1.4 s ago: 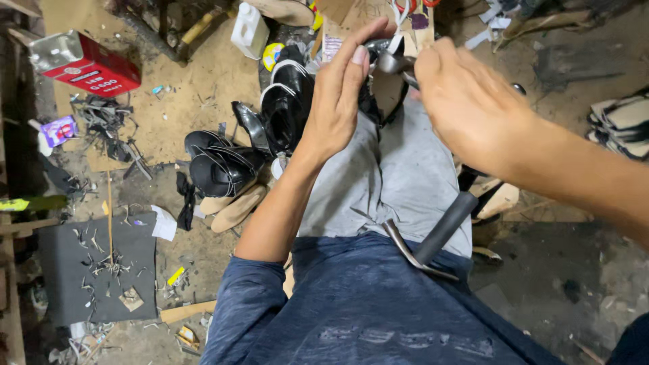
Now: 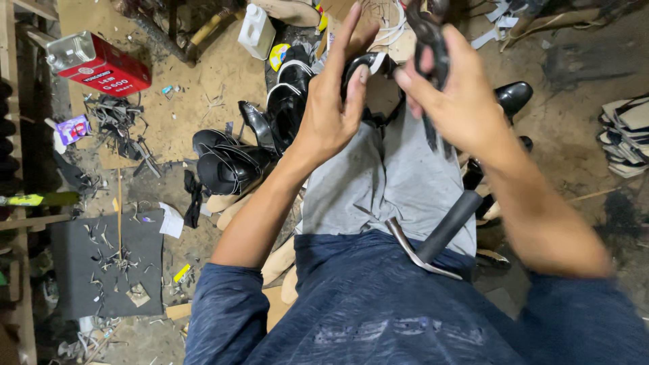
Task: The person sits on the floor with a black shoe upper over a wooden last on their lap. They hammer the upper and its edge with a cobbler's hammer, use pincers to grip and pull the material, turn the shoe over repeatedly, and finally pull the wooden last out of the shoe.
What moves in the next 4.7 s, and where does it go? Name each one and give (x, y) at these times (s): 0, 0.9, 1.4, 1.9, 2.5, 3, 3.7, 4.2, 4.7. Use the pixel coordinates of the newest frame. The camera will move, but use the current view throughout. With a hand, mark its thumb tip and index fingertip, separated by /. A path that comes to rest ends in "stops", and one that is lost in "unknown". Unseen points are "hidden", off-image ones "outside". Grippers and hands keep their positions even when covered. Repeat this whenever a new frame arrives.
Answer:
black shoe on wooden last: (375, 86) (349, 83) (359, 90) (359, 102) (358, 113) (358, 119) (353, 121) (354, 127) (388, 132)
black-handled metal pincers: (431, 56) (384, 99) (386, 105) (380, 114) (371, 130) (368, 135) (355, 143) (342, 201) (341, 210)
cobbler's hammer with black handle: (438, 238) (438, 238) (438, 238) (438, 238) (438, 238) (438, 238) (438, 238) (438, 238) (426, 244)
left hand: (361, 70)/(350, 15) (342, 66)/(322, 7) (346, 78)/(328, 19) (343, 95)/(328, 41) (345, 109)/(337, 59) (344, 123)/(334, 71) (336, 125)/(336, 102) (337, 140)/(333, 111) (412, 98)/(401, 70)
right hand: (403, 73)/(424, 64) (358, 107)/(375, 90) (367, 110)/(385, 96) (369, 131)/(387, 118) (361, 142)/(379, 132) (362, 156)/(380, 149) (352, 162)/(366, 157) (351, 218)/(353, 201) (448, 237)/(432, 214)

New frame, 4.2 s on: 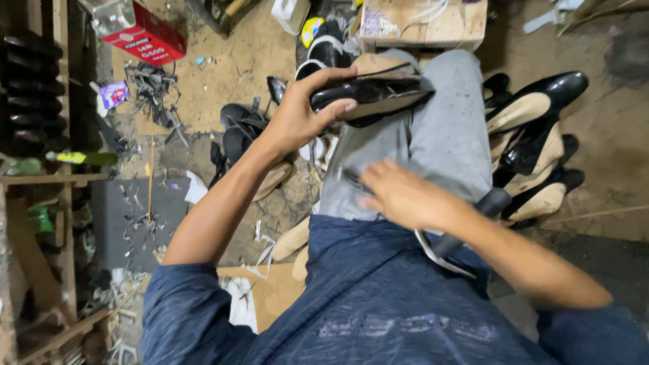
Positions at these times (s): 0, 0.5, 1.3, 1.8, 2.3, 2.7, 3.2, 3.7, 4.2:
black shoe on wooden last: (373, 93) (411, 101) (396, 84) (394, 85) (395, 90) (396, 89) (394, 90) stops
cobbler's hammer with black handle: (451, 241) (442, 229) (440, 51) (460, 53) (438, 8) (433, 12) (457, 48) (424, 42) (429, 23)
left hand: (351, 107)/(351, 74) (444, 58)/(434, 26) outside/(423, 25) outside/(419, 25) outside/(418, 28) outside/(418, 26) outside/(418, 24) outside/(419, 27) outside/(415, 27)
right hand: (360, 197)/(365, 179) (469, 229)/(453, 201) (428, 88)/(443, 71) (449, 69)/(455, 63) (419, 47)/(437, 58) (435, 37)/(443, 34) (438, 83)/(438, 90) (414, 79)/(419, 75) (432, 47)/(428, 63)

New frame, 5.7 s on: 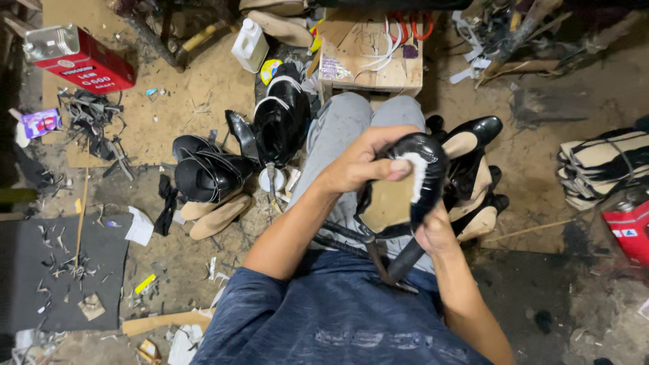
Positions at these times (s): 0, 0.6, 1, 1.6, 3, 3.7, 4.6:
black shoe on wooden last: (402, 188) (363, 162) (407, 167) (411, 156) (355, 115) (346, 129) (315, 111)
cobbler's hammer with black handle: (400, 266) (400, 266) (400, 266) (400, 266) (401, 256) (467, 124) (392, 76)
left hand: (403, 165)/(423, 147) (320, 119)/(357, 105) (383, 134)/(390, 98) (403, 139)/(394, 88) (367, 117)/(349, 84) (359, 119)/(356, 96) (311, 93)/(307, 72)
right hand: (413, 204)/(414, 174) (419, 201)/(424, 179) (435, 223)/(407, 201) (413, 215)/(434, 182) (416, 269)/(413, 235) (430, 151)/(432, 148) (378, 100)/(383, 107)

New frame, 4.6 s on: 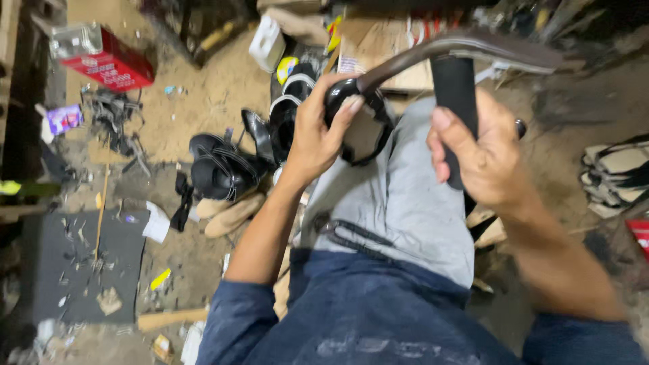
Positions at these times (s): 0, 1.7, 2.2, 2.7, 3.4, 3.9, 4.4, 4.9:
black shoe on wooden last: (361, 120) (384, 98) (341, 85) (363, 91) (423, 128) (424, 85) (408, 149) (379, 131)
cobbler's hammer with black handle: (455, 86) (422, 272) stops
left hand: (359, 101)/(355, 79) (387, 69)/(383, 51) (332, 56)/(331, 40) (371, 83)/(358, 58) (373, 86)/(381, 64) (396, 133)/(395, 103) (368, 156)/(382, 168) (389, 133)/(382, 80)

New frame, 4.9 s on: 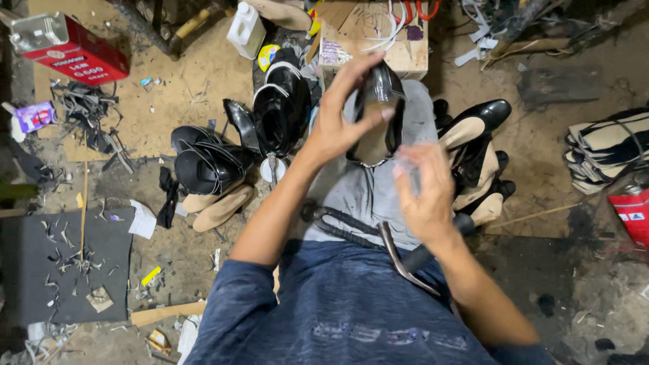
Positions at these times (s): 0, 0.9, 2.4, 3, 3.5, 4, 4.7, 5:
black shoe on wooden last: (377, 114) (399, 139) (414, 145) (399, 153) (392, 163) (380, 156) (390, 126) (385, 115)
black-handled metal pincers: (343, 226) (437, 195) (392, 234) (392, 234) (392, 234) (392, 234) (379, 208) (397, 184)
left hand: (388, 116)/(379, 56) (410, 140)/(404, 80) (408, 159)/(415, 111) (400, 181)/(391, 127) (396, 184)/(372, 136) (386, 172)/(399, 121) (360, 144)/(354, 109) (370, 131)/(373, 93)
right hand: (399, 167)/(404, 152) (418, 205)/(427, 191) (429, 160)/(432, 119) (416, 184)/(430, 153) (401, 196)/(421, 175) (391, 169)/(403, 143) (368, 220)/(381, 205) (394, 179)/(397, 176)

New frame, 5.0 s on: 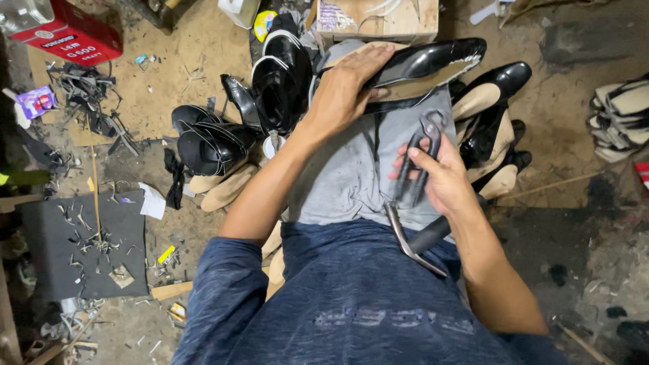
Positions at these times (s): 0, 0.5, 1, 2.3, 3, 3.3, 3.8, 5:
black shoe on wooden last: (406, 71) (398, 65) (388, 61) (394, 79) (412, 92) (401, 87) (397, 87) (406, 82)
black-handled metal pincers: (419, 154) (410, 113) (420, 100) (385, 126) (414, 129) (402, 119) (389, 146) (418, 120)
left hand: (387, 93)/(392, 45) (359, 85)/(382, 45) (352, 94)/(356, 53) (367, 104)/(364, 65) (381, 113)/(388, 74) (360, 107)/(366, 73) (358, 109)/(362, 78) (383, 108)/(386, 62)
right hand: (416, 148)/(420, 145) (412, 115)/(397, 100) (402, 98)/(405, 99) (396, 150)/(398, 136) (420, 153)/(426, 141) (407, 144)/(415, 129) (384, 159)/(387, 146) (426, 141)/(431, 129)

